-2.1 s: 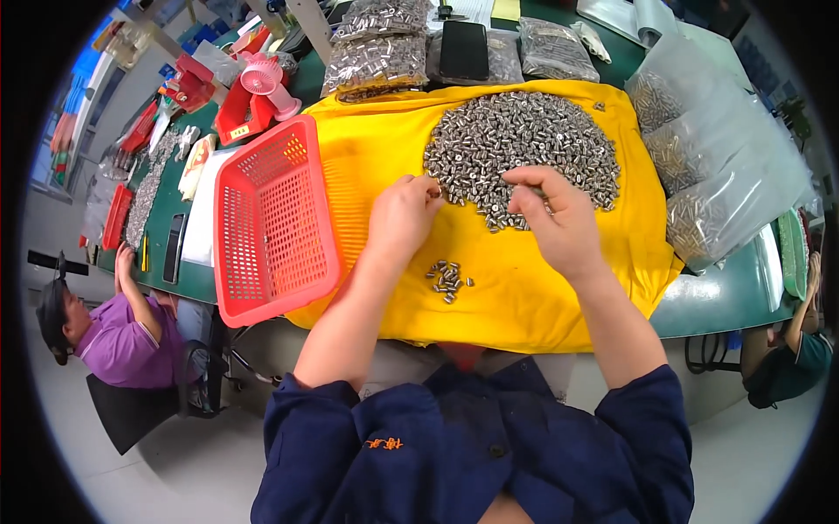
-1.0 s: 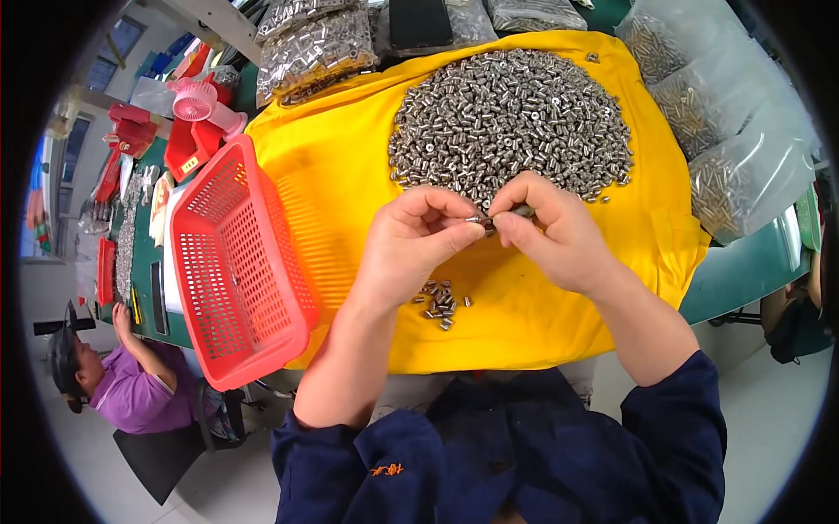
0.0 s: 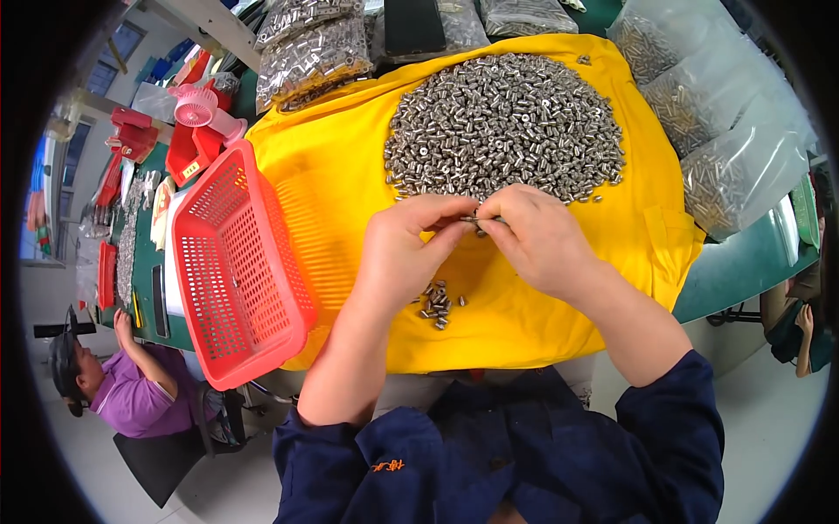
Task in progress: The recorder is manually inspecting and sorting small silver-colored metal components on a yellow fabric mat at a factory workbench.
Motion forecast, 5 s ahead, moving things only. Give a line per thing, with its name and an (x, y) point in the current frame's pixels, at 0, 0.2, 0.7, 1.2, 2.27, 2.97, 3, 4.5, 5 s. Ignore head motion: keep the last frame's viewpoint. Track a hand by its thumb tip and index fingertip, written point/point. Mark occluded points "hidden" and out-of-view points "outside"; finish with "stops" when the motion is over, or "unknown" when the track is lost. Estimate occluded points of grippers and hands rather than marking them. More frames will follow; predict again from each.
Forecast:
thin metal pin gauge: (493, 219) (508, 202) (503, 211) (493, 223) (501, 207) (496, 214) (495, 215) (602, 221) (542, 182)
small silver metal sleeve: hidden hidden hidden hidden (436, 203) (464, 219) (464, 219) (574, 28) hidden
left hand: (467, 223)/(469, 206) (454, 218)/(458, 204) (456, 215)/(462, 202) (453, 225)/(452, 211) (426, 211)/(420, 200) (459, 223)/(463, 209) (460, 223)/(463, 210) (571, 34)/(561, 16) (385, 195)/(381, 184)
right hand: (485, 224)/(491, 216) (494, 212)/(498, 205) (492, 216)/(493, 209) (488, 224)/(492, 216) (492, 211)/(495, 207) (484, 222)/(485, 215) (484, 222)/(486, 215) (589, 241)/(630, 225) (522, 185)/(526, 176)

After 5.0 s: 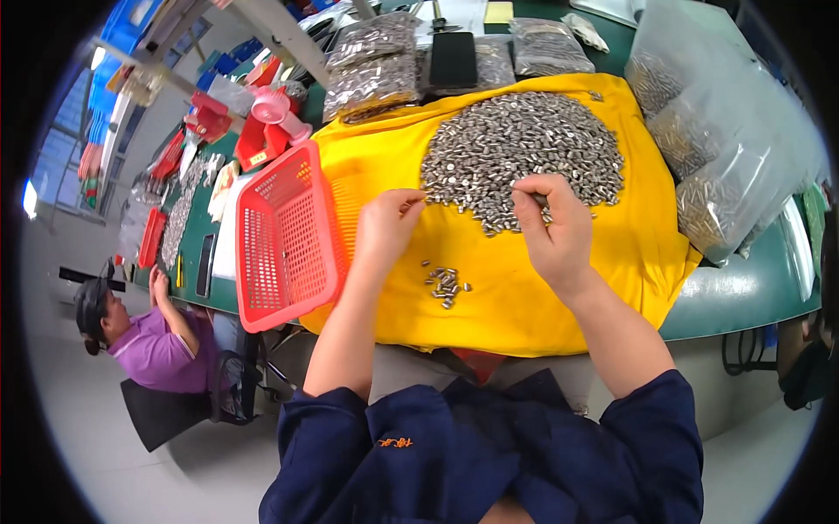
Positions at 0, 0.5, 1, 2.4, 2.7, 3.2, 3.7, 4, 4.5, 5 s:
thin metal pin gauge: (536, 196) (528, 212) (530, 205) (501, 227) (501, 224) (507, 221) (501, 227) (527, 211) (518, 210) (512, 217)
small silver metal sleeve: hidden (445, 208) (476, 212) (482, 227) (486, 226) (481, 222) (482, 226) (447, 235) hidden hidden
left hand: (423, 204)/(421, 195) (445, 211)/(437, 207) (471, 215)/(472, 210) (476, 229)/(480, 217) (476, 225)/(484, 216) (471, 222)/(477, 213) (476, 228)/(479, 217) (448, 240)/(448, 234) (455, 217)/(453, 207) (467, 220)/(468, 211)
right hand: (521, 198)/(523, 191) (511, 213)/(511, 208) (513, 208)/(512, 205) (493, 232)/(498, 227) (497, 226)/(501, 221) (497, 224)/(501, 217) (495, 230)/(500, 225) (509, 216)/(512, 213) (506, 214)/(507, 209) (501, 219)/(501, 215)

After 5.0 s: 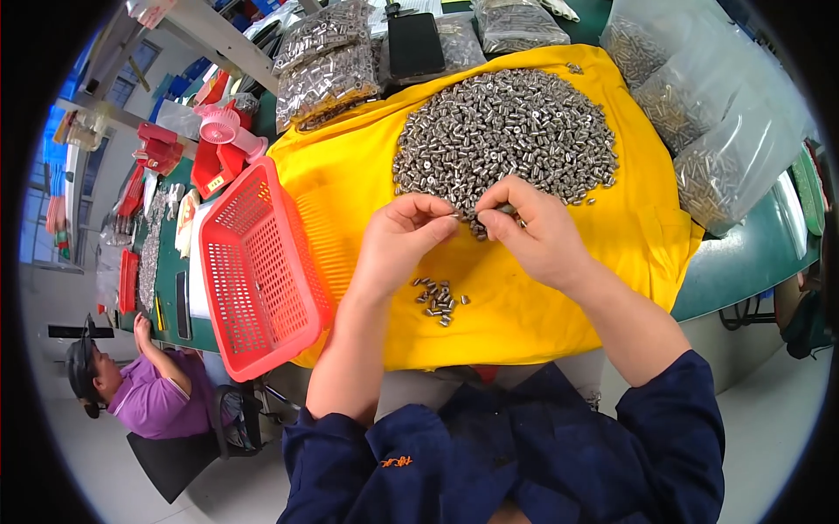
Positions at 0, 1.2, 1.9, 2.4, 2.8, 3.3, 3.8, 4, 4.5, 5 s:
small silver metal sleeve: (458, 216) (463, 218) (469, 222) (470, 222) (426, 285) hidden hidden hidden hidden hidden
small silver metal sleeve: hidden hidden hidden hidden hidden (482, 235) (470, 221) stops
left hand: (447, 219)/(448, 208) (456, 223)/(460, 206) (461, 227)/(464, 214) (460, 226)/(461, 214) (416, 285)/(414, 274) (477, 247)/(477, 233) (465, 227)/(468, 214) (464, 226)/(467, 213) (468, 226)/(471, 214) (461, 224)/(464, 211)

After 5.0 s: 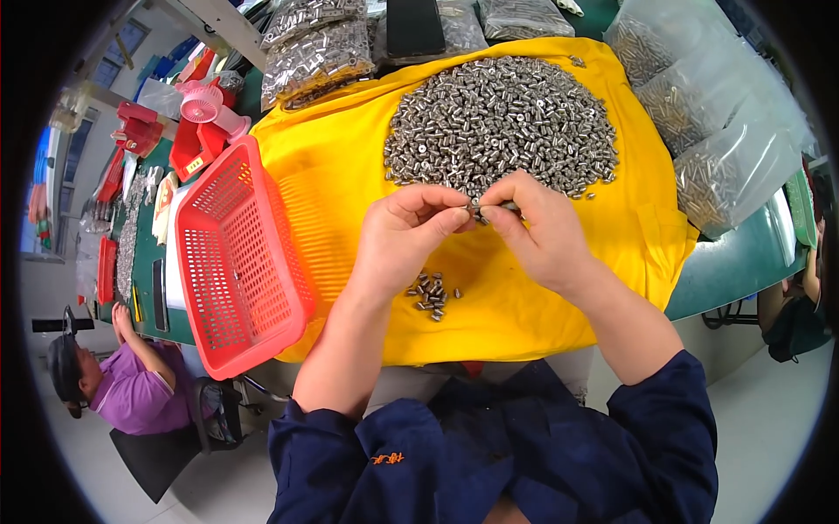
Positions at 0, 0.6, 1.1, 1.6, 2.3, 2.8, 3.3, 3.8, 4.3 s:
thin metal pin gauge: (501, 206) (494, 214) (496, 208) (507, 204) (496, 213) (565, 214) (653, 224) (642, 211) (496, 183)
small silver metal sleeve: (471, 207) (472, 214) (474, 208) (473, 209) (473, 213) (531, 207) (580, 45) hidden hidden
left hand: (460, 213)/(463, 198) (465, 216)/(469, 206) (467, 214)/(469, 201) (462, 214)/(465, 199) (465, 221)/(467, 207) (511, 202)/(511, 189) (577, 52)/(574, 39) (413, 192)/(412, 181) (441, 207)/(438, 196)
right hand: (490, 211)/(493, 206) (488, 218)/(496, 214) (491, 214)/(496, 209) (495, 208)/(497, 202) (487, 217)/(493, 212) (567, 209)/(576, 206) (643, 221)/(650, 217) (631, 210)/(632, 204) (479, 188)/(481, 179)

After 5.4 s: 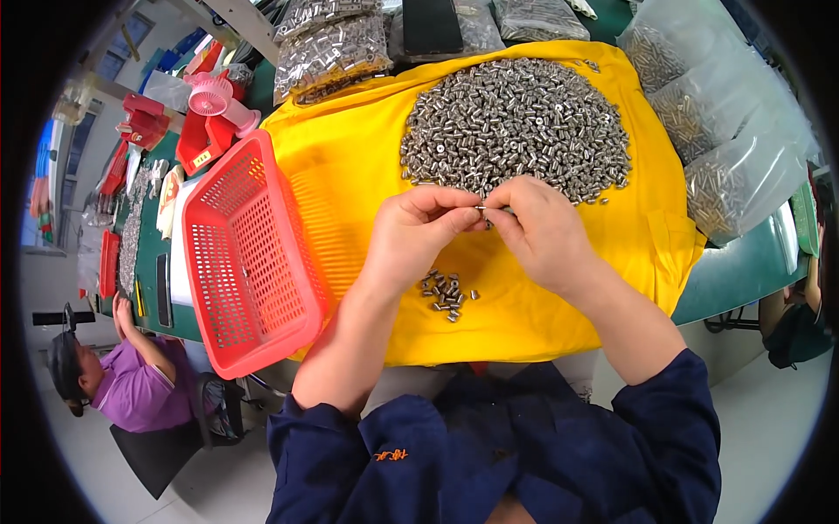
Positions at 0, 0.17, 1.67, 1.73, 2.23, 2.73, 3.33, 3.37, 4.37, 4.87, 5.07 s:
thin metal pin gauge: (498, 208) (493, 211) (526, 186) (523, 188) (513, 187) (502, 205) (497, 210) (496, 209) (506, 205) (497, 217) (498, 215)
small silver metal sleeve: (476, 208) (472, 210) (431, 252) (437, 279) hidden hidden hidden hidden hidden hidden hidden
small silver metal sleeve: hidden hidden hidden hidden (461, 209) (471, 211) stops
left hand: (467, 211)/(474, 198) (470, 213)/(477, 200) (423, 254)/(424, 243) (423, 281)/(425, 267) (455, 211)/(449, 207) (466, 216)/(468, 200) (469, 215)/(470, 201) (469, 214)/(470, 202) (468, 213)/(474, 198) (471, 219)/(475, 208) (471, 219)/(475, 208)
right hand: (492, 213)/(498, 208) (489, 214)/(497, 210) (510, 190)/(513, 186) (511, 190)/(513, 186) (502, 193)/(504, 187) (490, 213)/(492, 209) (492, 214)/(496, 209) (491, 213)/(496, 209) (496, 211)/(499, 206) (490, 220)/(499, 216) (491, 220)/(499, 216)

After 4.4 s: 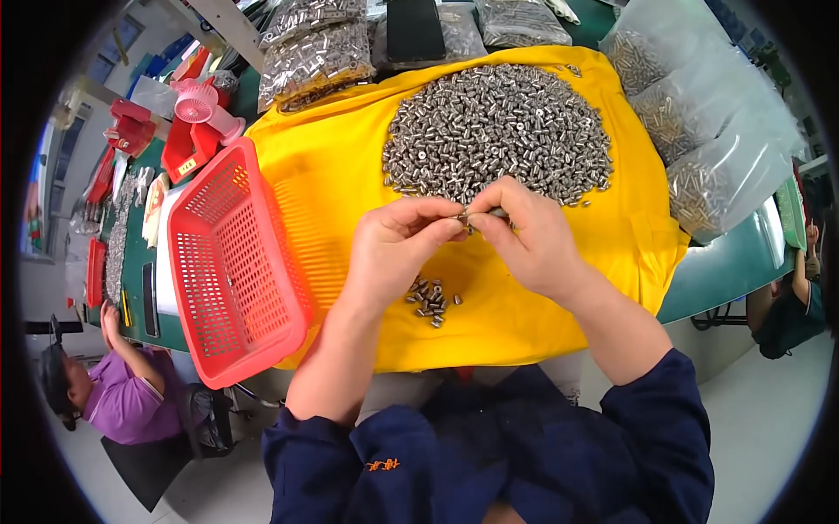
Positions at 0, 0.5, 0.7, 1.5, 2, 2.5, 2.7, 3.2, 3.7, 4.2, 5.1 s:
thin metal pin gauge: (489, 212) (480, 225) (481, 223) (482, 220) (485, 218) (489, 221) (489, 220) (511, 204) (488, 221) (486, 221) (638, 210)
small silver metal sleeve: (461, 217) (459, 225) (459, 223) (460, 220) (461, 218) (462, 220) (462, 220) (452, 214) (459, 221) (464, 220) (592, 99)
left hand: (451, 221)/(457, 206) (455, 227)/(458, 216) (455, 227)/(458, 216) (454, 224)/(457, 212) (453, 223)/(453, 211) (454, 224)/(456, 211) (458, 223)/(459, 210) (447, 222)/(453, 204) (459, 230)/(463, 213) (459, 227)/(463, 212) (589, 106)/(585, 94)
right hand: (479, 219)/(482, 214) (473, 228)/(482, 224) (474, 228)/(482, 224) (475, 226)/(482, 220) (476, 222)/(481, 215) (477, 226)/(484, 217) (477, 225)/(485, 219) (498, 207)/(501, 204) (480, 227)/(485, 219) (476, 225)/(483, 219) (625, 213)/(628, 208)

